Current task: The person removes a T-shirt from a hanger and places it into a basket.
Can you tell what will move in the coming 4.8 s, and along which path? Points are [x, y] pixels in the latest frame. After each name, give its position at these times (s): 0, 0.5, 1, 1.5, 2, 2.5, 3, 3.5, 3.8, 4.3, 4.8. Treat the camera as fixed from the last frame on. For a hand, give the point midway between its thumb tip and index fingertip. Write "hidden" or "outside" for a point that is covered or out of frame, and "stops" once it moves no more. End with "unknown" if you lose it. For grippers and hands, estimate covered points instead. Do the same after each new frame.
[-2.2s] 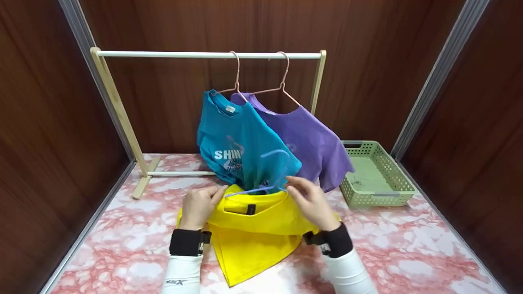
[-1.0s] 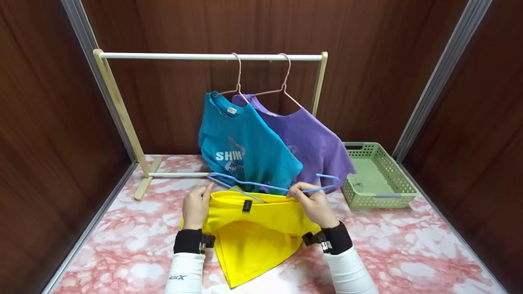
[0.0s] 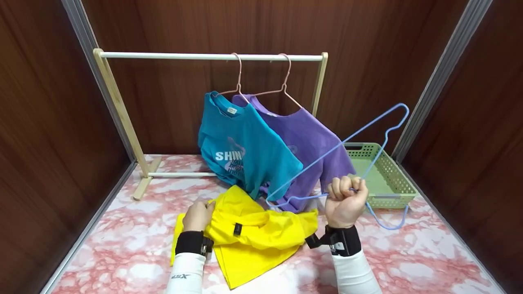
yellow T-shirt: [248, 233] [250, 237] [250, 237] [250, 237] [250, 237] [250, 237] [244, 235] [245, 230] [260, 232] [343, 214] [397, 147]
blue wire hanger: [347, 171] [331, 179] [324, 182] [302, 158] [254, 131] [183, 122] [155, 118] [136, 98] [129, 96] stops
left hand: [216, 204] [269, 195] [277, 212] [253, 200] [218, 187] [181, 179] [169, 171] [155, 143] [148, 133] [143, 124] [142, 122]
right hand: [360, 182] [335, 187] [316, 191] [303, 182] [269, 196] [249, 224] [246, 236] [267, 217] [289, 203] [358, 177] [434, 126]

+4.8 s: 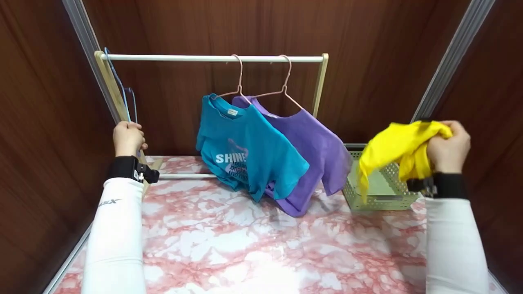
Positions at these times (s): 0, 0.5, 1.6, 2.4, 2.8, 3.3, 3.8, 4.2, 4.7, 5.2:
yellow T-shirt: [399, 149] [385, 146] [377, 178] stops
left hand: [142, 124] [140, 129] [140, 131] [136, 127] [142, 134] [163, 127] [223, 143] [245, 142] [241, 127] [242, 125]
right hand: [437, 127] [423, 126] [361, 184] [361, 183] [364, 181] [371, 155] [319, 143] [288, 137] [274, 137] [283, 133]

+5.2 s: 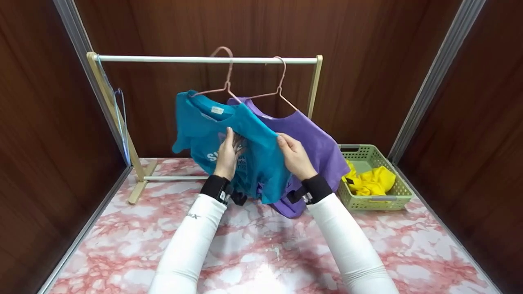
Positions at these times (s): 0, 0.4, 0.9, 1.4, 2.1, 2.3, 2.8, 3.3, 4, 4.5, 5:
teal T-shirt: [241, 147] [237, 150] [259, 188] [261, 202] [266, 205] [266, 207] [265, 213] [260, 217] [260, 215] [261, 213] [255, 207]
pink wire hanger: [226, 89] [239, 94] [254, 142] [256, 160] [257, 170] [258, 171] [271, 181] [275, 204] [276, 204] [286, 189] [300, 167]
left hand: [236, 126] [252, 138] [273, 190] [246, 187] [204, 193] [205, 193] [214, 194] [226, 199] [213, 192] stops
right hand: [278, 134] [305, 137] [327, 171] [323, 185] [328, 187] [324, 190] [304, 183] [276, 202] [281, 204] [296, 191] [313, 174]

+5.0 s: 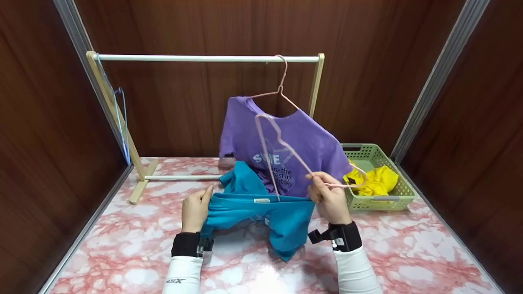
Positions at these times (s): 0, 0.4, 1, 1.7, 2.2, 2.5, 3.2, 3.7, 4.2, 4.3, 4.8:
teal T-shirt: [255, 211] [250, 215] [249, 216] [243, 209] [243, 209] [243, 209] [243, 209] [243, 209] [243, 209] [243, 209] [229, 218]
pink wire hanger: [301, 167] [320, 166] [342, 170] [335, 178] [324, 180] [321, 178] [271, 155] [227, 136] [185, 128] [174, 124] [126, 101]
left hand: [212, 194] [211, 194] [210, 198] [251, 188] [273, 212] [268, 211] [234, 195] [203, 187] [181, 180] [176, 177] [153, 150]
right hand: [315, 175] [337, 166] [358, 173] [347, 185] [322, 190] [314, 190] [288, 182] [272, 190] [256, 201] [250, 203] [236, 224]

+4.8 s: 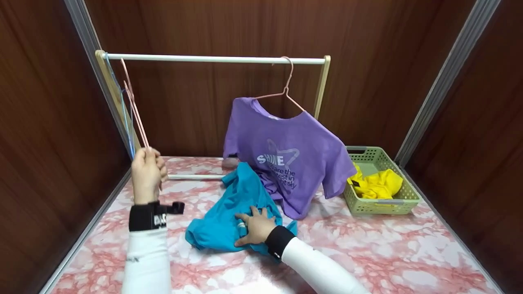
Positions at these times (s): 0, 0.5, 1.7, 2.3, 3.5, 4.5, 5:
teal T-shirt: [237, 216] [239, 217] [308, 212] [399, 178] [381, 172] [382, 172] [388, 171]
pink wire hanger: [133, 100] [125, 91] [125, 95] [124, 94] [126, 95] stops
left hand: [159, 149] [149, 124] [142, 127] [141, 126] [143, 125] [147, 128] [158, 124]
right hand: [239, 225] [247, 225] [325, 189] [433, 153] [369, 183] [370, 181] [367, 169]

